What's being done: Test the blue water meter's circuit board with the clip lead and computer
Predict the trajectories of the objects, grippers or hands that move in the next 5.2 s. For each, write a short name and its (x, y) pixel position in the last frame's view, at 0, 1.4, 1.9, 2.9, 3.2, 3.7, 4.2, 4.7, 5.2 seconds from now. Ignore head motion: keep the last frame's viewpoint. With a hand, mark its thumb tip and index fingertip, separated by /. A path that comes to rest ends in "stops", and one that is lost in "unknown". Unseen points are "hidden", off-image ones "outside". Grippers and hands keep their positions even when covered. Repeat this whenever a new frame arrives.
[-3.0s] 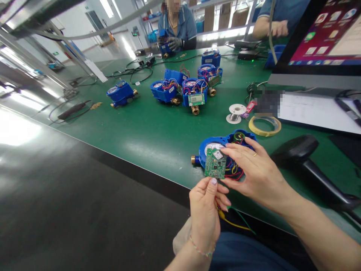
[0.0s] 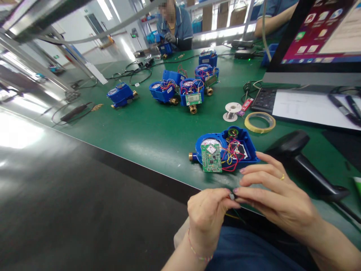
yellow and green clip lead with connector: (230, 206) (235, 206) (233, 206) (223, 206) (217, 205) (216, 205) stops
left hand: (239, 201)/(234, 195) (235, 199)/(238, 196) (238, 200)/(229, 194) (211, 179)/(212, 182) (210, 176)/(211, 181) (211, 175)/(212, 179) (213, 173)/(212, 179) stops
right hand: (244, 193)/(237, 194) (243, 196)/(241, 198) (239, 194)/(233, 198) (217, 168)/(210, 157) (218, 171)/(211, 158) (218, 173)/(211, 158) (218, 173)/(211, 159) (217, 172)/(211, 159) (216, 169)/(212, 157)

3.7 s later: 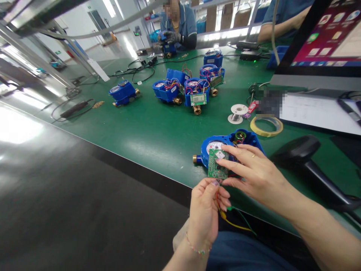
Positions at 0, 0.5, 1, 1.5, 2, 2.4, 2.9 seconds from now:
right hand: (224, 178)/(219, 162) (225, 178)/(219, 163) (224, 176)/(219, 163) (223, 173)/(219, 161) (223, 175)/(220, 162) (224, 173)/(220, 162) (231, 178)/(229, 162)

